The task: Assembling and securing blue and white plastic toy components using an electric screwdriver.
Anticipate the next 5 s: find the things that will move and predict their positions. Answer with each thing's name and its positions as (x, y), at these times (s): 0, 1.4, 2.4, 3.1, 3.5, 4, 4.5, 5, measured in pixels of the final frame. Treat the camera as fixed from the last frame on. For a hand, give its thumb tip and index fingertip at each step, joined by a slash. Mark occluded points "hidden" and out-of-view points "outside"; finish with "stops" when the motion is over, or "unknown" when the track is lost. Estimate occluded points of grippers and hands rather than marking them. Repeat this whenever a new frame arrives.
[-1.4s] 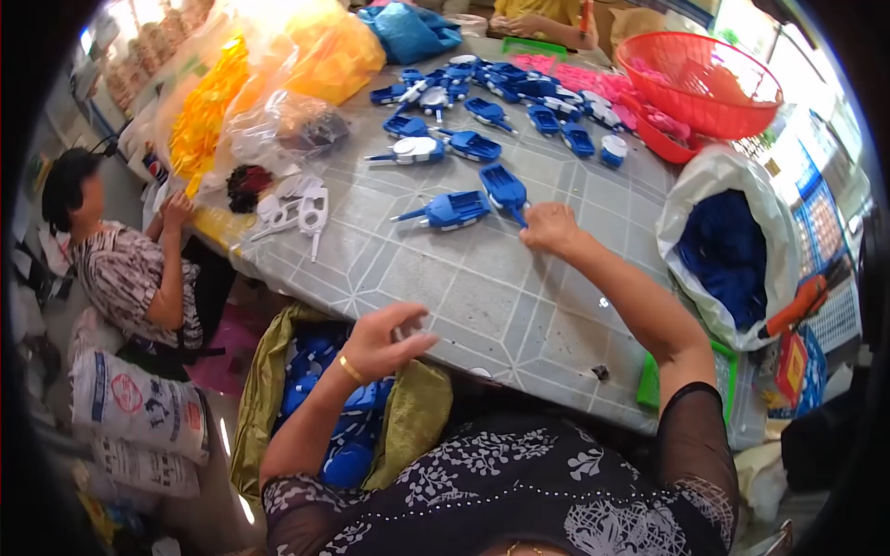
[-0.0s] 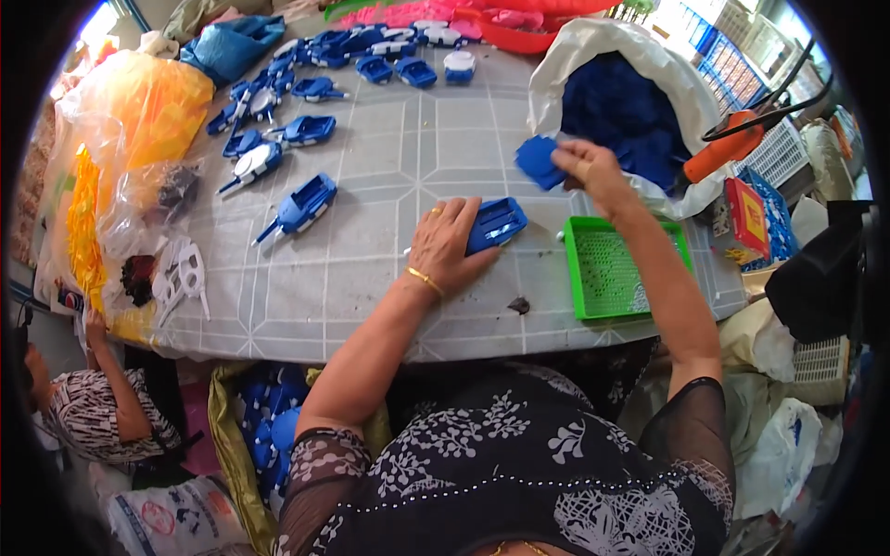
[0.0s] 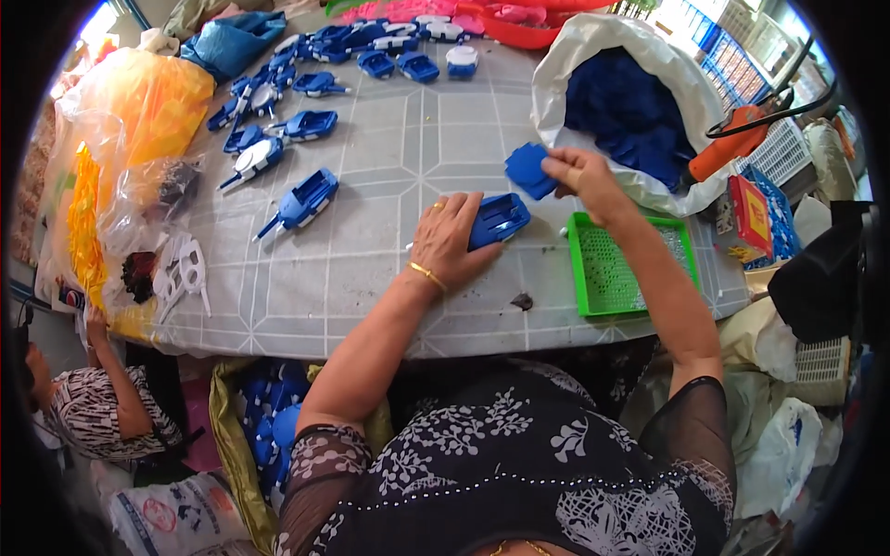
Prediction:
orange electric screwdriver: (727, 143) (727, 143) (727, 143) (700, 158) (688, 198) (680, 201) (693, 199) (651, 150)
blue plastic cover: (530, 170) (512, 216) (506, 225) (509, 231) stops
left hand: (494, 250)/(482, 197) (495, 251)/(482, 200) (500, 256)/(493, 208) stops
right hand: (548, 160)/(540, 156) (535, 237)/(516, 199) (537, 241)/(509, 216) (671, 165)/(670, 147) (641, 195)/(644, 198) (631, 200)/(634, 200) (643, 194)/(644, 195) (593, 150)/(593, 154)

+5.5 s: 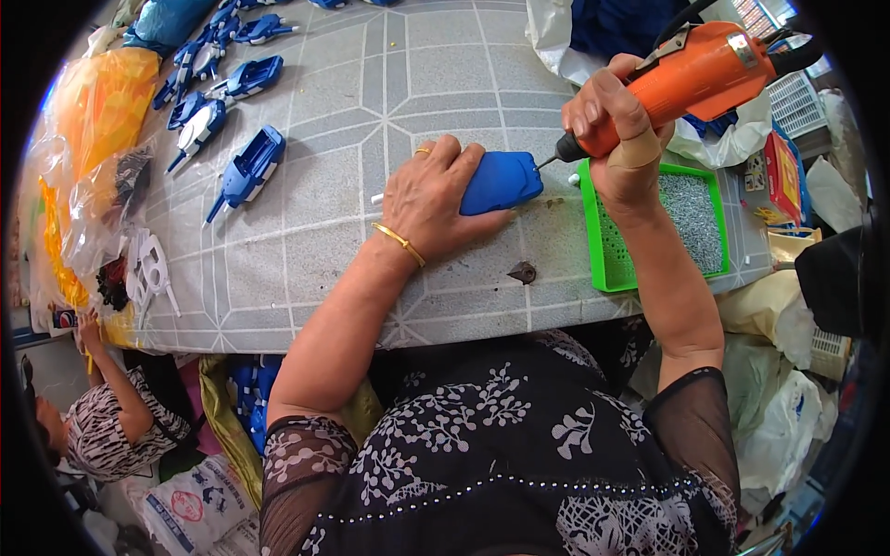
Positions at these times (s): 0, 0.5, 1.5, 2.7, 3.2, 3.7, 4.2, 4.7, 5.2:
orange electric screwdriver: (670, 88) (662, 85) (762, 112) stops
blue and white toy body: (487, 183) (485, 187) (233, 323) (259, 386) hidden hidden hidden hidden hidden
blue and white toy body: outside outside outside outside outside (484, 66) (516, 199) (510, 211) (494, 201)
blue plastic cover: (508, 179) (506, 183) (238, 304) (260, 378) hidden hidden hidden hidden hidden
blue plastic cover: hidden hidden hidden hidden hidden hidden hidden (645, 76) (515, 193)
left hand: (497, 215)/(481, 154) (496, 218)/(482, 157) (261, 341)/(212, 306) (274, 397)/(241, 381) (251, 414)/(218, 408) (299, 330)/(255, 275) (504, 235)/(496, 159) (505, 240)/(495, 169) (497, 230)/(487, 166)
right hand: (602, 76)/(603, 91) (577, 87)/(587, 101) (682, 129)/(704, 101) outside outside (515, 40)/(480, 59) (615, 107)/(611, 90) (649, 78)/(652, 60) (522, 225)/(506, 179)

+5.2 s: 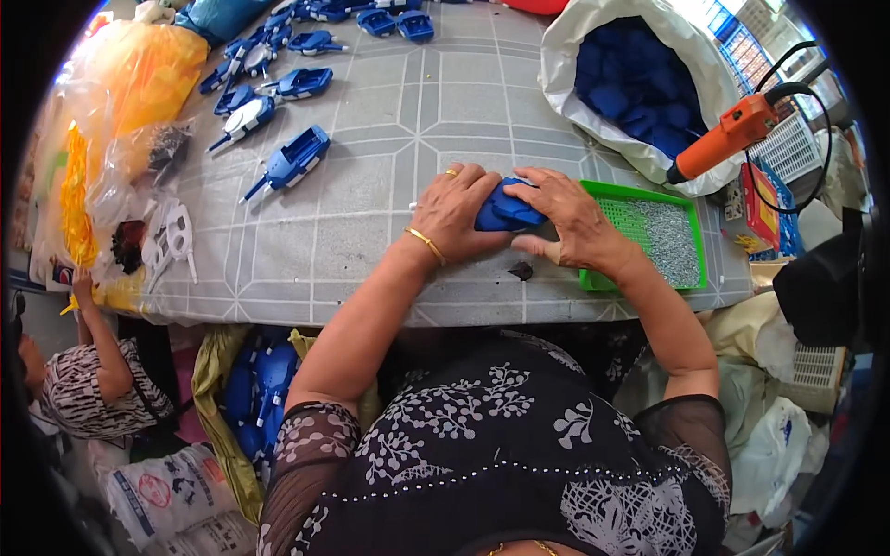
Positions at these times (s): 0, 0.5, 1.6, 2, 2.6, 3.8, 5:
orange electric screwdriver: (723, 138) (723, 138) (741, 139) (711, 171) (706, 191) (716, 196) (724, 190)
blue and white toy body: (503, 206) (484, 204) (522, 204) (528, 203) hidden (528, 201) (527, 201)
right hand: (524, 231)/(514, 190) (538, 226)/(523, 185) (715, 129)/(723, 119) (670, 158)/(671, 165) (662, 178)/(662, 186) (673, 180)/(674, 186) (681, 174)/(680, 172)

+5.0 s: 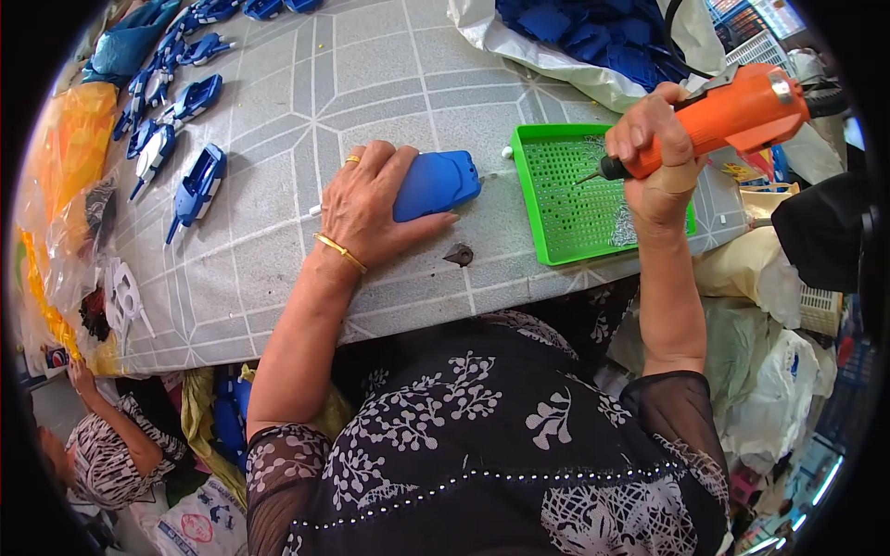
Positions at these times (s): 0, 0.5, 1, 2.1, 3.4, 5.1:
orange electric screwdriver: (712, 120) (639, 53) (617, 54) (610, 66) (739, 47) (706, 23)
blue and white toy body: (426, 186) (427, 184) (428, 184) (429, 188) (260, 406) hidden
blue and white toy body: (302, 3) (302, 3) (302, 3) (302, 3) (302, 3) (384, 177)
blue plastic cover: (445, 179) (446, 178) (447, 177) (448, 182) (259, 394) hidden
left hand: (443, 220)/(415, 158) (446, 217)/(415, 161) (447, 216)/(414, 161) (445, 222)/(419, 159) (294, 412)/(254, 406) (420, 219)/(388, 164)
right hand: (654, 104)/(651, 101) (551, 48)/(549, 47) (526, 47)/(531, 58) (495, 81)/(509, 97) (402, 60)/(379, 27) (724, 42)/(727, 35)

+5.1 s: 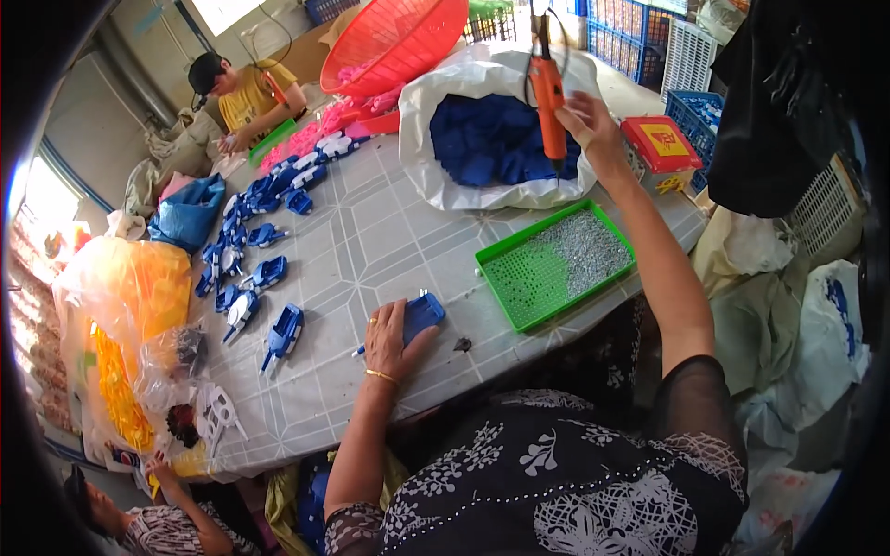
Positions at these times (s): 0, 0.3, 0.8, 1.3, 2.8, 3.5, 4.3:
orange electric screwdriver: (548, 104) (490, 137) (532, 169) (525, 177) (476, 178) (574, 112) (574, 112)
right hand: (560, 110)/(570, 96) (475, 165)/(475, 147) (491, 199)/(495, 193) (480, 209)/(484, 205) (404, 228)/(413, 221) (475, 195)/(458, 177) (426, 274)/(415, 266)

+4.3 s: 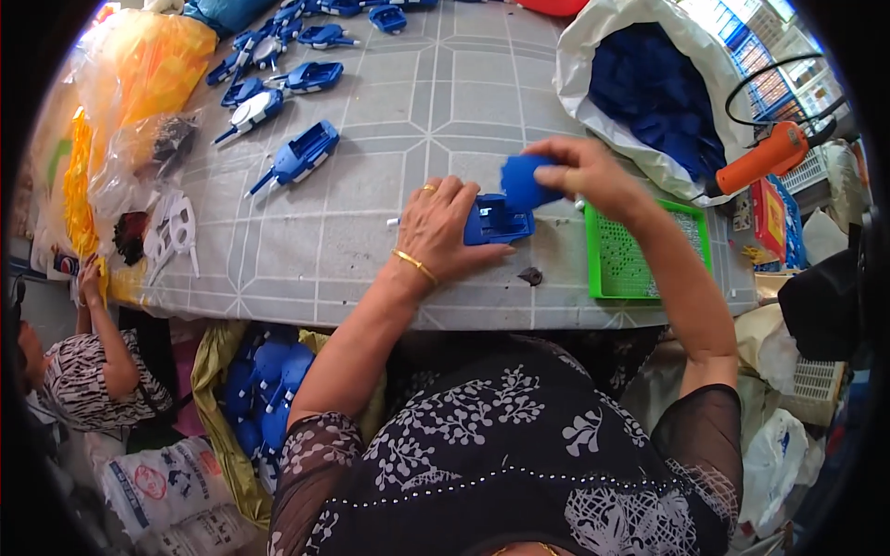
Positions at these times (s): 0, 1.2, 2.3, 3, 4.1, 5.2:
orange electric screwdriver: (761, 158) (761, 158) (761, 158) (732, 136) (709, 169) (660, 142)
blue plastic cover: (530, 182) (513, 217) stops
right hand: (540, 178)/(524, 160) (536, 241)/(519, 200) (540, 245)/(516, 208) (724, 135)/(726, 112) (674, 155)/(682, 155) (602, 132)/(609, 131)

